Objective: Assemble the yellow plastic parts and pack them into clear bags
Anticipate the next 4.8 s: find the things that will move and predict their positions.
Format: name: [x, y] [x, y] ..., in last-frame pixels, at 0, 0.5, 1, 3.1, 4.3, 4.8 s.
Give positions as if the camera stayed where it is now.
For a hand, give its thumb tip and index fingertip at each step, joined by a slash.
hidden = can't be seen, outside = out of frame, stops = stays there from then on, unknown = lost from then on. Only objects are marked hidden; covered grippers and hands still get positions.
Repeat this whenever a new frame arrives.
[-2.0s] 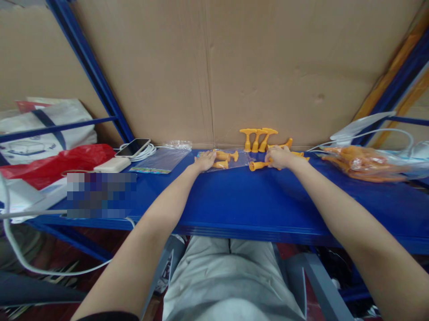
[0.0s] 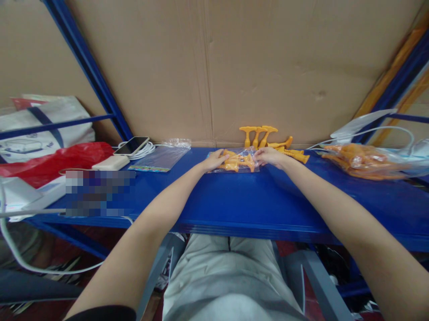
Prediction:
yellow T-shaped plastic part: [282, 144] [282, 144] [282, 144] [266, 154] [241, 160] [243, 163]
right hand: [252, 160]/[253, 159] [248, 162]/[247, 161] [250, 163]/[251, 167] [273, 155]/[273, 155] [239, 162]/[241, 161] [252, 162]/[251, 160]

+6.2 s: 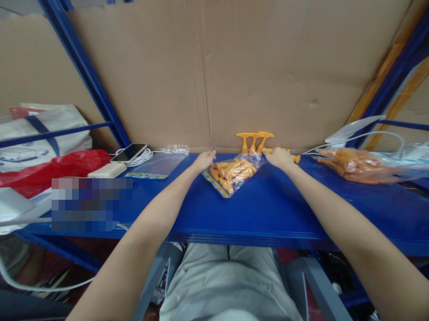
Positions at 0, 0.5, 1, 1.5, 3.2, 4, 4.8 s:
clear bag with yellow parts: [233, 174] [235, 179] [231, 184] [230, 182] [373, 155] [354, 153] [354, 153]
clear bag with colored strip: [158, 163] [158, 163] [158, 163] [158, 163] [158, 163] [159, 163] [196, 158]
left hand: [215, 151]/[216, 160] [220, 158]/[220, 158] [221, 163]/[220, 162] [214, 164]/[218, 165] [206, 158]/[212, 156] [186, 163]/[179, 155] [197, 170]/[207, 170]
right hand: [262, 151]/[267, 159] [251, 161]/[252, 160] [246, 164]/[249, 163] [249, 166]/[250, 166] [379, 145]/[410, 135] [321, 132]/[315, 126] [291, 160]/[291, 153]

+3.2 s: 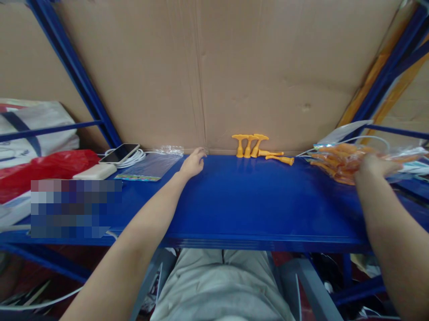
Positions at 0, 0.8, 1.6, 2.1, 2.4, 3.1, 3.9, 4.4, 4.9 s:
clear bag with yellow parts: [362, 158] [344, 157] stops
clear bag with colored strip: [151, 165] [151, 164] [191, 159] [208, 162] [214, 161] [208, 163] [213, 163] [213, 164] [216, 163]
yellow T-shaped plastic part: [271, 153] [271, 153] [271, 153] [271, 153] [271, 153] [273, 151] [250, 161] [239, 166] [221, 166]
yellow T-shaped plastic part: [282, 160] [282, 160] [279, 158] [279, 159] [279, 159] [270, 159] stops
left hand: [201, 160]/[207, 157] [180, 165]/[173, 156] [192, 172]/[202, 171] [203, 167]/[215, 170] [207, 169]/[219, 172] [227, 163]/[223, 167] [237, 163]/[235, 164] [237, 168]/[233, 172] [198, 169]/[191, 171]
right hand: [367, 148]/[394, 139] [313, 136]/[308, 129] [285, 162]/[285, 155] [284, 161]/[287, 158] [284, 163]/[286, 161] [275, 154]/[273, 150] [245, 165]/[242, 160] [234, 171]/[233, 170] [228, 168]/[227, 168]

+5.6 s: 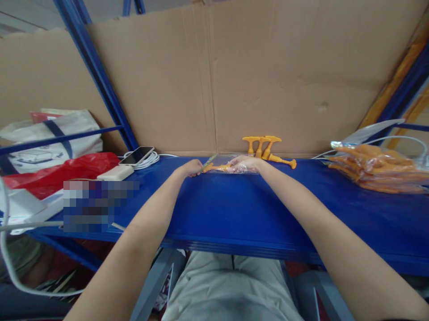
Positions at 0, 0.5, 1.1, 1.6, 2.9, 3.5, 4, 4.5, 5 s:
clear bag with colored strip: [229, 165] [232, 166] [234, 169] [235, 170] [232, 170] [231, 170] [231, 170] [239, 174] [240, 174]
yellow T-shaped plastic part: [217, 168] [218, 171] [220, 174] [220, 174] [220, 174] [220, 174] [220, 174] [226, 178] [233, 178]
yellow T-shaped plastic part: [283, 161] [283, 161] [283, 161] [281, 160] [273, 169] [272, 157] [265, 167] [248, 168] [238, 166]
left hand: [204, 173]/[202, 174] [211, 160]/[215, 159] [217, 165]/[220, 165] [217, 166]/[220, 169] [215, 166]/[217, 165] [214, 166]/[216, 166] [214, 166]/[216, 166] [223, 169]/[224, 164] [226, 163]/[229, 162]
right hand: [227, 172]/[227, 169] [227, 173]/[222, 171] [288, 155]/[286, 152] [288, 165]/[286, 159] [271, 167]/[275, 173] [274, 159]/[277, 160] [268, 169]/[268, 167] [251, 169]/[252, 170] [243, 169]/[242, 166]

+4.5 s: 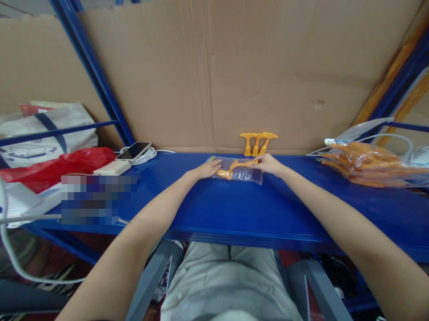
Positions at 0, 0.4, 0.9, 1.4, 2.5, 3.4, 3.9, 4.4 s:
clear bag with colored strip: [237, 170] [238, 170] [239, 170] [239, 169] [230, 165] stops
yellow T-shaped plastic part: [245, 164] [235, 163] [233, 162] [233, 161] [222, 159] stops
yellow T-shaped plastic part: [266, 144] [266, 144] [266, 144] [266, 144] [266, 144] [261, 146] [269, 151] [263, 155]
yellow T-shaped plastic part: [257, 144] [257, 144] [257, 144] [257, 144] [257, 144] [260, 151] [264, 150] [264, 150]
left hand: [221, 165]/[222, 161] [223, 159]/[226, 158] [226, 165]/[226, 161] [225, 164]/[225, 160] [213, 163]/[213, 159] stops
right hand: [248, 165]/[249, 167] [240, 166]/[239, 163] [239, 168]/[233, 161] [244, 170]/[238, 166] [270, 149]/[271, 140] [267, 142]/[268, 141] [276, 154]/[276, 159] [276, 153]/[278, 156]

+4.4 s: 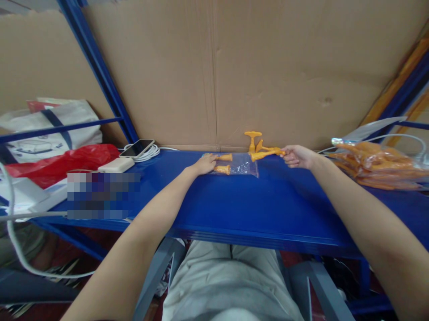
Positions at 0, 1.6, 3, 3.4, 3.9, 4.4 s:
yellow T-shaped plastic part: [267, 154] [245, 159] [238, 160] stops
left hand: [215, 161]/[217, 156] [225, 157]/[226, 154] [226, 160]/[226, 155] stops
right hand: [281, 152]/[282, 155] [254, 164]/[253, 163] [250, 151]/[247, 157] [253, 156]/[252, 158] [242, 166]/[239, 166] [254, 160]/[248, 158]

